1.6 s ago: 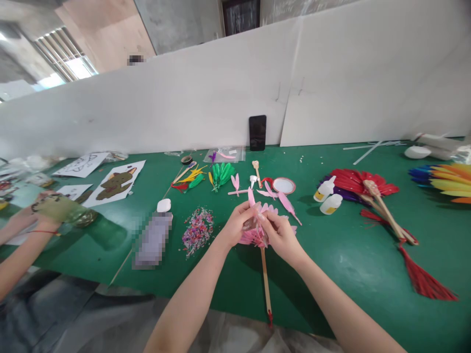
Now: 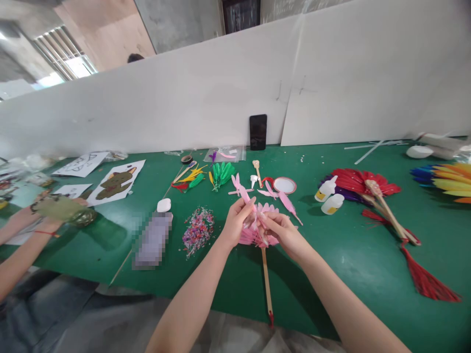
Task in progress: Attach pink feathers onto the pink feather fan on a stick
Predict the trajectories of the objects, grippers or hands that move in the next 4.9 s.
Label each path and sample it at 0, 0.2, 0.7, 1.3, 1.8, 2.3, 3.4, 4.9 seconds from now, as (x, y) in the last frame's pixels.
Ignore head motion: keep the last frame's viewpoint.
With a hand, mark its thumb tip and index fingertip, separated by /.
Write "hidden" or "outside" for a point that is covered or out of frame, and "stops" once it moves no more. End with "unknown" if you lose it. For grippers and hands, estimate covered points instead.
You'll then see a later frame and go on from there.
left hand: (255, 202)/(251, 212) (256, 201)/(254, 214) (260, 204)/(260, 200) (258, 202)/(257, 195) (259, 202)/(258, 195) (260, 204)/(260, 197) (256, 200)/(259, 203) (255, 201)/(255, 198)
right hand: (260, 216)/(259, 228) (259, 219)/(258, 229) (254, 220)/(259, 231) (259, 213)/(262, 226) (259, 212)/(263, 224) (265, 210)/(266, 221) (258, 214)/(260, 223) (258, 215)/(259, 220)

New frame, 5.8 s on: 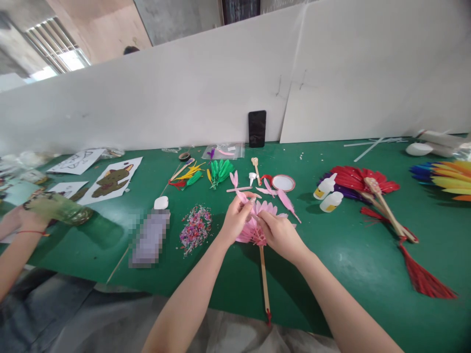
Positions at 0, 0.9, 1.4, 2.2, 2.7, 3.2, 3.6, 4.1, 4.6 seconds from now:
right hand: (258, 219)/(260, 228) (262, 214)/(265, 226) (265, 209)/(267, 222) (253, 216)/(253, 223) (252, 226)/(256, 233) (252, 227)/(255, 237) (253, 230)/(257, 238) (252, 232)/(256, 238) (251, 227)/(255, 238)

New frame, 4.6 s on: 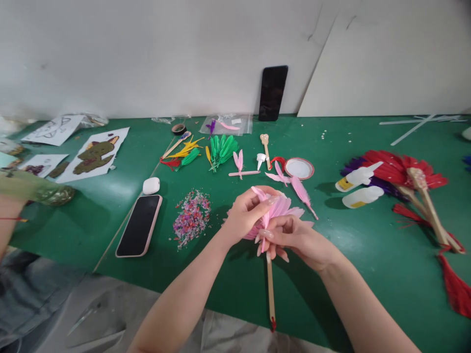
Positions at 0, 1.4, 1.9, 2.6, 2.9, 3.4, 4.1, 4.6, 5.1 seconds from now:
single pink feather: (264, 206) (266, 207) (263, 206) (264, 203) (260, 198) (254, 193) (240, 185) (227, 190) (227, 186)
left hand: (275, 200)/(278, 198) (279, 205)/(280, 201) (275, 202)/(277, 200) (278, 199)/(271, 202) (269, 190)/(258, 202) (264, 187)/(252, 199) (245, 176)/(241, 190) (216, 189)/(236, 209) unknown
right hand: (262, 233)/(266, 246) (262, 240)/(266, 245) (258, 238)/(262, 242) (257, 222)/(259, 233) (262, 218)/(267, 233) (266, 215)/(268, 226) (282, 206)/(283, 209) (171, 220)/(177, 223) (221, 204)/(212, 195)

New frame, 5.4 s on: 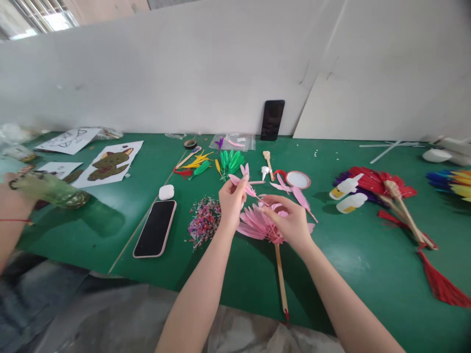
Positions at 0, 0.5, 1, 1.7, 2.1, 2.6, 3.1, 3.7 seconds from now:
single pink feather: (244, 186) (252, 189) (266, 184) (269, 185) (270, 185) (268, 186) (270, 186) (266, 188)
left hand: (247, 177)/(243, 190) (259, 180)/(251, 191) (270, 186)/(268, 187) (273, 191)/(264, 199) (274, 191)/(264, 201) (273, 191)/(264, 199) (273, 191)/(264, 200) (268, 188)/(261, 200)
right hand: (262, 205)/(263, 197) (267, 205)/(265, 208) (268, 204)/(264, 201) (269, 212)/(260, 212) (269, 218)/(264, 214) (267, 216)/(261, 216) (269, 222)/(264, 216) (274, 208)/(268, 218)

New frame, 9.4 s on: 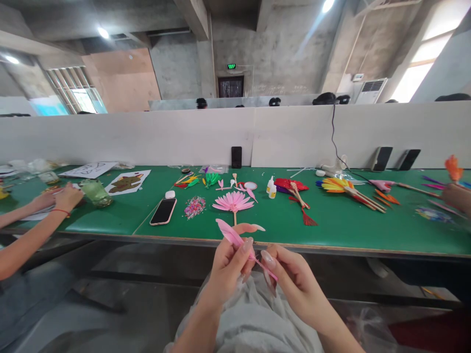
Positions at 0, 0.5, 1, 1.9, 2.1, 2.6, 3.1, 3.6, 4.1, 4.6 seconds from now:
single pink feather: (237, 240) (240, 242) (227, 241) (185, 252) (189, 241) hidden hidden hidden hidden (226, 195)
left hand: (249, 240)/(252, 229) (253, 243)/(261, 230) (237, 239)/(245, 226) (196, 249)/(200, 240) (199, 238)/(205, 243) (239, 223)/(234, 233) (223, 202)/(224, 205) (223, 201)/(223, 197) (230, 194)/(228, 190) (229, 194)/(229, 191)
right hand: (264, 257)/(269, 280) (265, 259)/(267, 275) (265, 238)/(263, 253) (191, 204)/(194, 200) (198, 207)/(199, 200) (232, 211)/(237, 220) (243, 197)/(244, 197) (242, 194)/(243, 195) (246, 190)/(245, 189) (245, 189)/(245, 190)

